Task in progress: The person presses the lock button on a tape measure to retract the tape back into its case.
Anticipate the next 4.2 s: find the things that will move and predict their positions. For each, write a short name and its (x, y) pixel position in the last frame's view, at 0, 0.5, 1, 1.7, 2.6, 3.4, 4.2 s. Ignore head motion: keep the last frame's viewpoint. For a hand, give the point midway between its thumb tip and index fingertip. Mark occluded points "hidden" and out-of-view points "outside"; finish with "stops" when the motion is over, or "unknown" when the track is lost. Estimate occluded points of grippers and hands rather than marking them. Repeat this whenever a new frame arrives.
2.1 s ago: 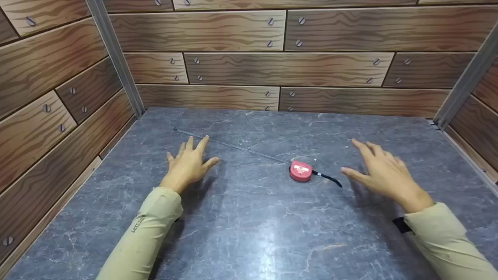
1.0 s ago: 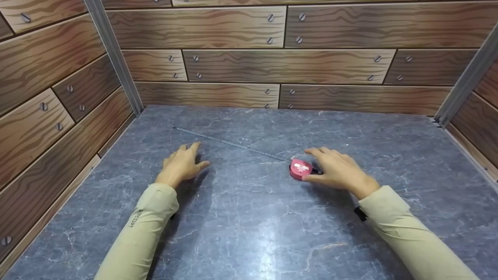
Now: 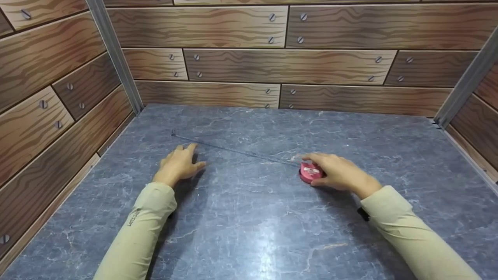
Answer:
red tape measure: (310, 173) (328, 178) (338, 182) (374, 184) (409, 177) (408, 176) (408, 173)
left hand: (209, 157) (207, 159) (188, 171) (196, 165) (198, 155) (193, 149) (190, 149)
right hand: (311, 173) (330, 182) (337, 188) (366, 191) (401, 188) stops

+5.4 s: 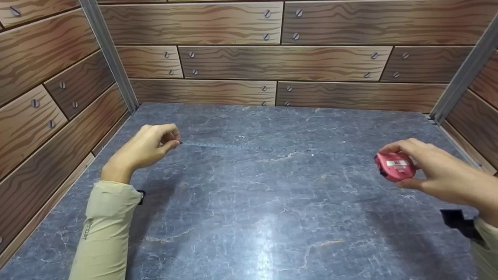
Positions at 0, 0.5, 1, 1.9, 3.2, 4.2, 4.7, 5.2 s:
red tape measure: (395, 166) (392, 169) (389, 170) (386, 172) (382, 174) (377, 174) (375, 174) (372, 175)
left hand: (189, 148) (190, 148) (194, 150) (198, 152) (205, 154) (208, 156) stops
right hand: (390, 172) (388, 173) (384, 174) (381, 176) (378, 177) (374, 178) (371, 178) (368, 178)

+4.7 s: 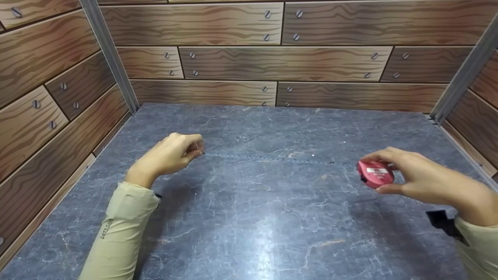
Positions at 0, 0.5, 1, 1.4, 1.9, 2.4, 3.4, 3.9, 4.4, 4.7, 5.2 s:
red tape measure: (376, 174) (373, 175) (372, 176) (370, 176) (368, 176) (367, 176) (365, 177) (362, 178) (360, 178) (360, 179) (356, 179)
left hand: (211, 158) (212, 158) (213, 159) (214, 160) (215, 160) (217, 161) (220, 162) (224, 164) stops
right hand: (371, 178) (369, 179) (368, 180) (367, 180) (365, 180) (364, 181) (362, 181) (358, 182) (356, 183) stops

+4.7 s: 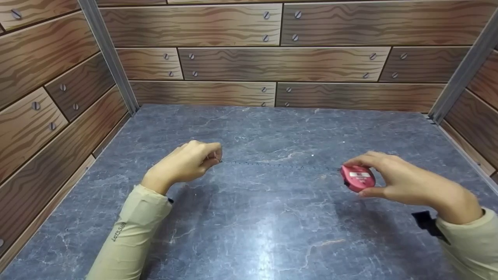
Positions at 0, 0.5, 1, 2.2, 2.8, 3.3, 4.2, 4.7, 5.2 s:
red tape measure: (359, 179) (355, 179) (353, 178) (348, 176) (347, 176) (346, 176) (344, 176) (342, 176) (340, 176)
left hand: (226, 165) (226, 166) (231, 166) (239, 165) (243, 165) (244, 167) (250, 168) (253, 169) (257, 170)
right hand: (355, 183) (353, 183) (350, 183) (345, 181) (344, 181) (344, 180) (341, 181) stops

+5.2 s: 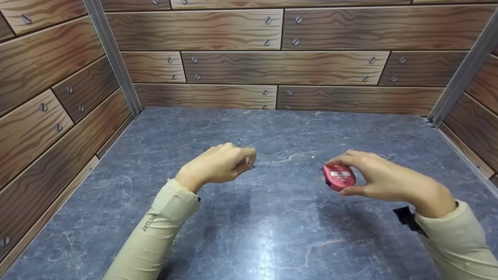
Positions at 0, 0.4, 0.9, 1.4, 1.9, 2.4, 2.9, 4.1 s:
red tape measure: (339, 177) (336, 179) (335, 179) (333, 180) (330, 180) (328, 180) (326, 181) (320, 183)
left hand: (258, 171) (261, 171) (266, 172) (268, 174) (270, 175) (271, 176) (274, 175) (280, 177)
right hand: (337, 182) (334, 184) (333, 184) (330, 186) (328, 185) (327, 186) (324, 186) (320, 189)

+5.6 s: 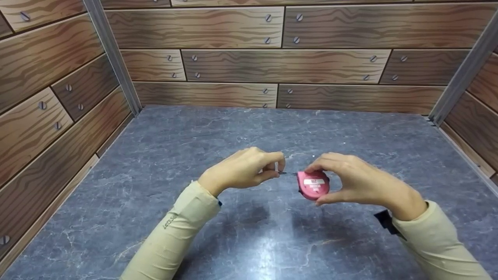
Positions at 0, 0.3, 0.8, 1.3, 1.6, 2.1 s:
red tape measure: (314, 185) (312, 186) (311, 186) (313, 184) (312, 183) (296, 178)
right hand: (317, 192) (316, 192) (315, 192) (316, 191) (315, 190) (300, 184)

